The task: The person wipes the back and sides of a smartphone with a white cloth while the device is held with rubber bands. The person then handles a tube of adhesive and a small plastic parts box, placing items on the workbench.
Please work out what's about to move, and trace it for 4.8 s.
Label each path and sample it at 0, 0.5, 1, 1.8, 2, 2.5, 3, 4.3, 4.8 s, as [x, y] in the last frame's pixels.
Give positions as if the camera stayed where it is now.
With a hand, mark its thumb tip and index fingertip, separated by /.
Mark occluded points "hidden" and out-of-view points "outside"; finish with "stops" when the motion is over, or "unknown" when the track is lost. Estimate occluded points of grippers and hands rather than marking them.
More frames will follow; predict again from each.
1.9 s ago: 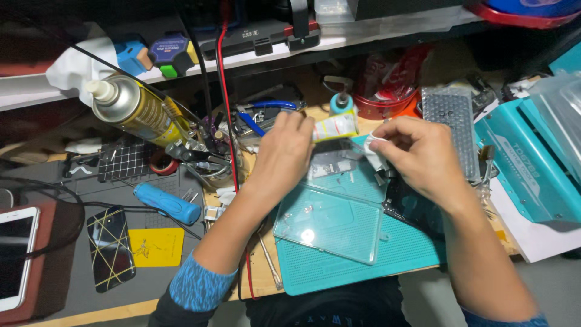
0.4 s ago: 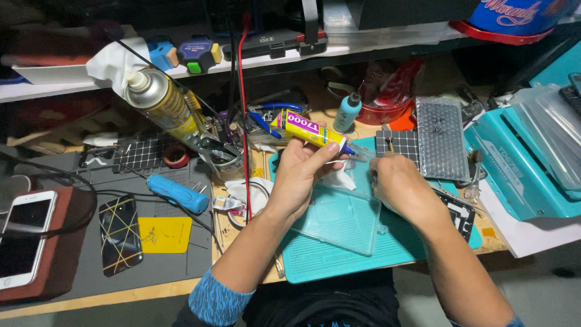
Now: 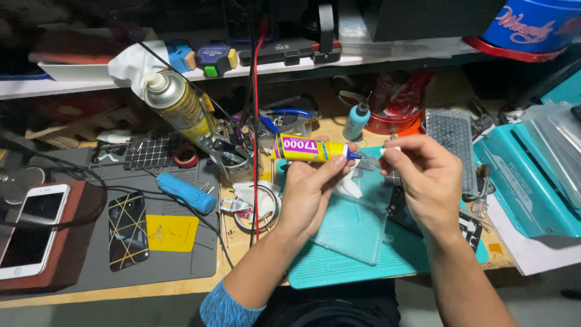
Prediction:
small white tube cap: [385, 153] [382, 148] [375, 146] [369, 147] [369, 147] [372, 146] [372, 147] stops
right hand: [388, 153]/[386, 147] [396, 140]/[386, 141] [389, 137]/[379, 140] [383, 138]/[373, 141] [384, 137]/[372, 141] [387, 138]/[376, 143] [386, 138]/[376, 143] [384, 145]/[378, 143] [384, 145]/[375, 143]

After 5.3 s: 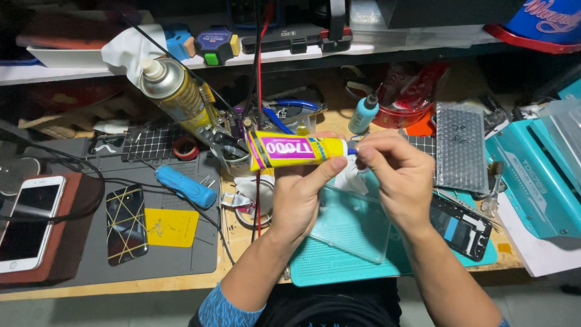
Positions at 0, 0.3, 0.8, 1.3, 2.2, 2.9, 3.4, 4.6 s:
yellow T7000 adhesive tube: [298, 150] [292, 123] [282, 140] [133, 165] [98, 131] [73, 104] [97, 103] [71, 34]
small white tube cap: [360, 153] [342, 157] [335, 172] [181, 202] [120, 168] [88, 137] [103, 133] [44, 64]
left hand: [343, 163]/[337, 136] [335, 157]/[324, 128] [319, 172]/[313, 144] [145, 199]/[136, 180] [87, 159]/[100, 154] [46, 150]/[54, 135] [49, 157]/[56, 142] [38, 167]/[47, 141]
right hand: [363, 151]/[359, 152] [350, 163]/[342, 157] [338, 176]/[331, 175] [177, 212]/[184, 218] [115, 174]/[115, 181] [80, 143]/[80, 149] [93, 139]/[91, 142] [17, 74]/[21, 71]

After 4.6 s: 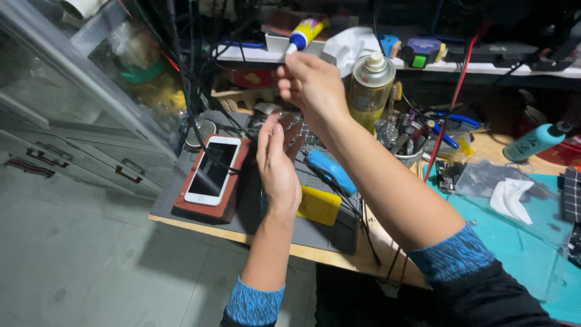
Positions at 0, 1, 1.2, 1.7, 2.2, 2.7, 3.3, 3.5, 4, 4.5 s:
small white tube cap: [290, 51] [284, 39] stops
small white wiping cloth: [512, 199] [512, 199] [513, 200] [514, 197] outside outside outside outside outside outside
small gray flat strip: hidden hidden hidden hidden hidden hidden [542, 188] [548, 186] [510, 148] [500, 147]
left hand: [275, 129]/[278, 110] [523, 205]/[529, 193] [523, 208]/[523, 200] [488, 208]/[494, 196] [491, 202]/[495, 202] [514, 203]/[504, 195] [517, 183]/[516, 177] [526, 191]/[533, 178] [494, 173]/[499, 169] [506, 165]/[504, 165]
right hand: [289, 55]/[281, 54] [558, 195]/[561, 179] [533, 216]/[549, 209] [537, 206]/[544, 204] outside outside [564, 199]/[567, 197] [568, 199]/[572, 198] [577, 169]/[574, 162] [560, 192]/[558, 187]

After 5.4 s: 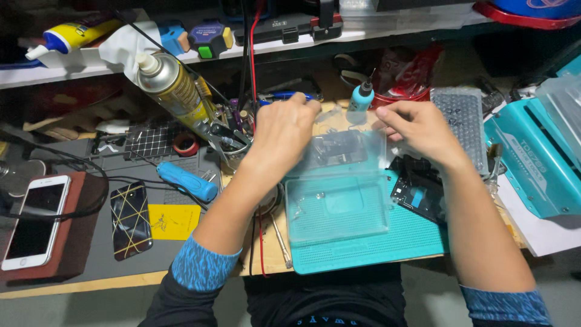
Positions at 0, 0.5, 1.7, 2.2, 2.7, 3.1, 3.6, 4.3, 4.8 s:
clear hinged plastic parts box: [338, 182] [370, 130] [332, 133] [320, 148] [452, 121] outside outside outside hidden
left hand: [308, 116]/[311, 113] [326, 118]/[297, 68] [326, 144]/[327, 125] [313, 128]/[316, 125] [447, 94]/[445, 100] outside outside [520, 99]/[512, 88] [331, 147]/[325, 136]
right hand: [379, 112]/[375, 114] [434, 78]/[419, 87] [351, 115]/[374, 74] [352, 140]/[343, 130] [504, 124]/[464, 117] outside outside [544, 127]/[570, 110] [410, 136]/[429, 107]

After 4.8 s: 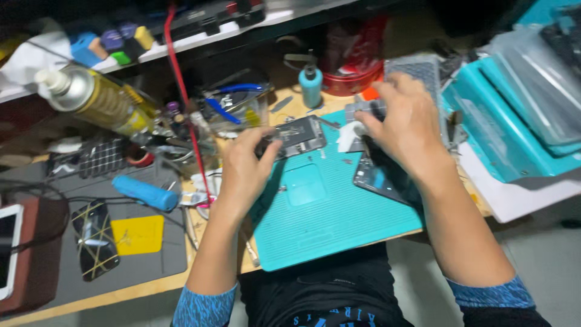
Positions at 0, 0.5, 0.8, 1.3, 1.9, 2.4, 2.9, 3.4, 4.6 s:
black phone frame with blue strips: [389, 180] [389, 180] [389, 180] [389, 180] [414, 182] [431, 176] [425, 176] stops
black screw mat with white grid: [365, 115] [365, 115] [365, 115] [365, 115] [365, 115] [365, 115] [365, 115] [377, 118] [414, 106]
gray bubble wrap pouch: [416, 89] [416, 89] [416, 89] [416, 89] [414, 102] [414, 102] [411, 93] [411, 89] [449, 81]
left hand: [278, 142]/[272, 130] [252, 153]/[245, 137] [293, 159]/[291, 140] [361, 187]/[360, 179] [381, 197]/[379, 192] [399, 197]/[395, 193] [360, 170]/[352, 164] [361, 132]/[360, 129] [386, 148]/[401, 68]
right hand: [359, 118]/[373, 85] [304, 140]/[308, 113] [356, 132]/[362, 109] [415, 136]/[420, 122] [437, 132]/[446, 121] [437, 126]/[452, 114] [374, 130]/[379, 124] [384, 125]/[413, 94] [459, 96]/[468, 83]

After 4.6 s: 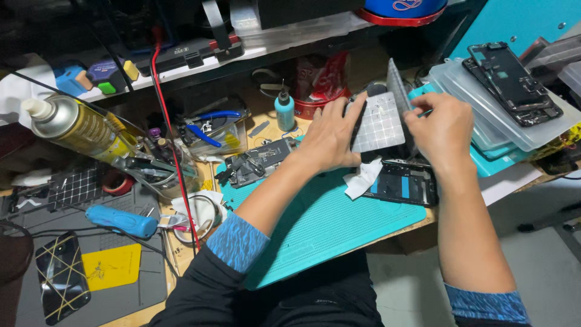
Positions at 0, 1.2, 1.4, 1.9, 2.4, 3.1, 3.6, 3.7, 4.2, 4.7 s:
black screw mat with white grid: [375, 123] [135, 179] [76, 195] [31, 171] [38, 178] [28, 190] [48, 192] stops
gray bubble wrap pouch: [400, 102] [355, 131] [355, 131] [355, 131] [355, 131] [355, 131] [355, 131] [355, 131] [355, 131] [377, 117]
blue handheld rotary tool: [122, 222] [122, 222] [122, 222] [122, 222] [101, 243] [110, 232] [120, 226] stops
left hand: [356, 161]/[361, 92] [93, 241]/[24, 221] [49, 243]/[68, 233] [80, 245]/[79, 226] [73, 253]/[68, 241] [65, 230]/[65, 228] [65, 229]/[57, 224] [88, 222]/[80, 219] [301, 163]/[293, 149] [338, 171]/[331, 156]
right hand: [410, 114]/[416, 103] [177, 197]/[174, 187] [100, 209]/[106, 207] [46, 176]/[50, 175] [44, 178]/[44, 174] [36, 184]/[37, 185] [68, 202]/[64, 195] [69, 201]/[74, 193] [333, 124]/[352, 104] [364, 147]/[395, 104]

